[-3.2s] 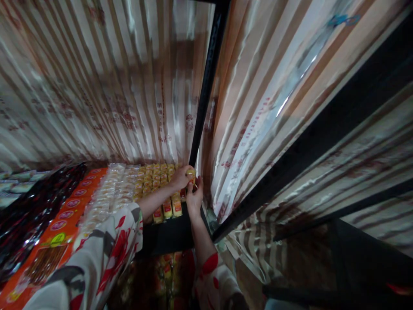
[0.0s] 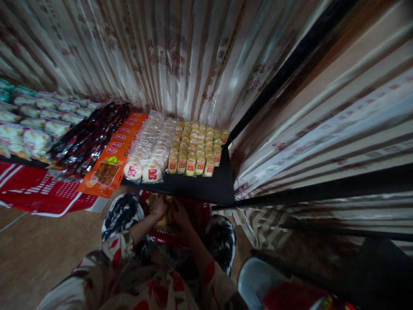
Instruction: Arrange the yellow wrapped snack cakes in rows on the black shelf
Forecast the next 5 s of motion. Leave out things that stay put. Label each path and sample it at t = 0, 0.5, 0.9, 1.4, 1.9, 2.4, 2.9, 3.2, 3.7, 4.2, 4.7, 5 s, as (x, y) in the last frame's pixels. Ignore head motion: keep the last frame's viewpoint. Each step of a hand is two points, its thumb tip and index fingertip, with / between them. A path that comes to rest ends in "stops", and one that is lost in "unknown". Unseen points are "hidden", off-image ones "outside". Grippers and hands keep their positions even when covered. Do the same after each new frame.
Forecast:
yellow wrapped snack cake: hidden hidden hidden hidden (176, 215) (178, 211) (186, 202) (189, 199) (197, 196) (202, 196) (209, 189) (215, 180)
left hand: (164, 204)/(166, 198) (164, 201)/(166, 200) (168, 208)/(172, 204) (175, 222)/(175, 220) (178, 226)/(174, 219) (176, 219)/(173, 215) (183, 203)/(179, 191) (189, 198)/(185, 191) (192, 203)/(192, 192) (198, 203)/(197, 192) (210, 203)/(209, 193) (219, 182)/(219, 175)

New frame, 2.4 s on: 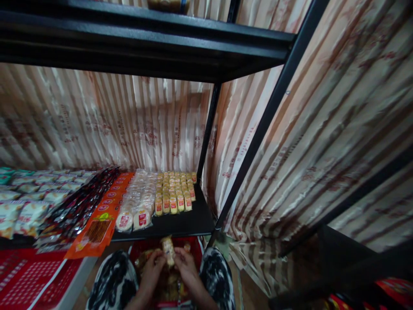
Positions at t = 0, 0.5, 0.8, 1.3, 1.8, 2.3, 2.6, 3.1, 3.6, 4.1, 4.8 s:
yellow wrapped snack cake: (168, 251) (173, 236) (175, 232) (181, 227) (186, 226) (190, 219) (193, 211) (196, 192) (197, 178) stops
left hand: (166, 253)/(164, 254) (169, 227)/(166, 224) (173, 224)/(170, 223) (176, 227)/(175, 220) (180, 227)/(179, 220) (190, 226)/(188, 219) (193, 208)/(193, 204) (195, 188)/(195, 182) (196, 175)/(196, 172) (195, 178)/(197, 176) (193, 178)/(194, 175)
right hand: (171, 253)/(171, 253) (178, 238)/(176, 234) (181, 234)/(181, 231) (191, 225)/(188, 227) (193, 224)/(193, 215) (192, 219)/(193, 215) (196, 210)/(196, 206) (201, 196)/(202, 193) (200, 189)/(202, 186) (200, 186)/(200, 184) (196, 184)/(195, 184)

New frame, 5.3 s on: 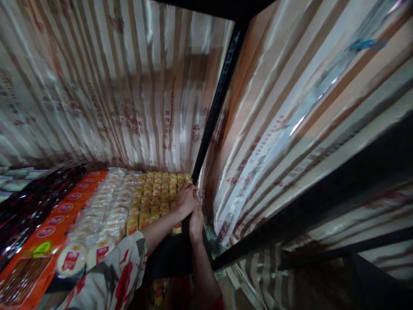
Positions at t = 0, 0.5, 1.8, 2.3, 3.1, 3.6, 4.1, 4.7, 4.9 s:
yellow wrapped snack cake: hidden hidden hidden hidden (155, 304) (164, 281) (166, 266) (176, 260) (179, 258)
left hand: (193, 194)/(198, 192) (170, 284)/(181, 279) (133, 299)/(140, 291) (136, 302)/(144, 297) (143, 307)/(144, 285) (155, 282)/(154, 266) (161, 277)/(158, 258) (166, 278)/(171, 266) (168, 279)/(175, 269)
right hand: (197, 203)/(193, 198) (176, 282)/(170, 273) unknown

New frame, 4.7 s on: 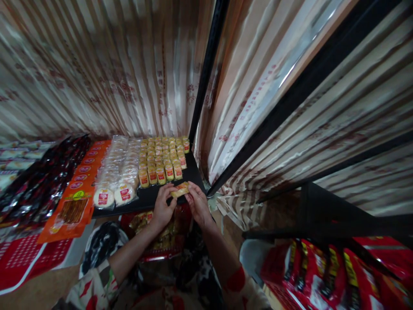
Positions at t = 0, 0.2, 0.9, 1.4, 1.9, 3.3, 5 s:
yellow wrapped snack cake: (181, 189) (182, 189) (187, 179) (190, 162) (191, 157) (188, 146) (186, 150)
left hand: (175, 199)/(177, 193) (176, 200)/(181, 194) (188, 175)/(187, 166) (189, 160)/(187, 151) (190, 153)/(192, 148) (187, 146)/(189, 148) unknown
right hand: (190, 187)/(190, 184) (190, 185)/(192, 181) (191, 170)/(195, 162) (191, 167)/(195, 163) (193, 163)/(198, 158) (189, 163)/(188, 153) (149, 214)/(148, 211)

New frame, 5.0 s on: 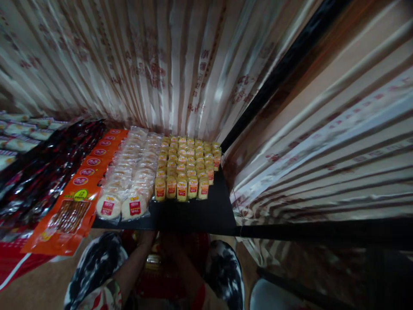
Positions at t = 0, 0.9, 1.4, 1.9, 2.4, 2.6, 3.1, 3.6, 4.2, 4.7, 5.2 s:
yellow wrapped snack cake: hidden hidden (165, 256) (191, 250) (214, 226) (220, 214) (223, 188) (231, 176) (228, 166) (222, 166) (220, 163)
right hand: (158, 231)/(156, 225) (166, 243)/(163, 231) (175, 262)/(172, 248) (202, 248)/(207, 227) (217, 227)/(216, 204) (222, 215)/(223, 194) (226, 202)/(228, 188) (228, 183)/(234, 174) (224, 173)/(232, 164) (221, 180)/(227, 167) (218, 182)/(221, 168)

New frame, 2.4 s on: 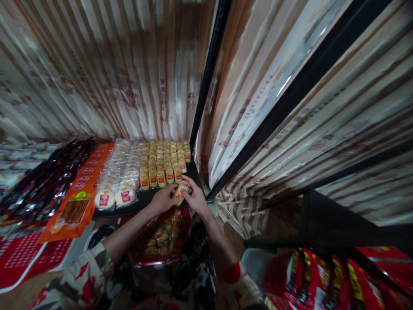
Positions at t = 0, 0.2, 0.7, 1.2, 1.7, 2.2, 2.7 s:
yellow wrapped snack cake: (181, 191) (185, 183) (189, 169) (194, 160) (192, 155) (190, 156) (189, 154)
left hand: (180, 199)/(179, 188) (183, 190)/(184, 186) (189, 172)/(188, 172) (192, 160)/(193, 158) (191, 151)/(192, 149) (188, 153)/(189, 154) (189, 153)/(190, 154)
right hand: (183, 191)/(181, 177) (186, 183)/(185, 170) (191, 177)/(192, 168) (193, 166)/(198, 159) (191, 160)/(196, 153) (191, 166)/(194, 156) (190, 169)/(191, 158)

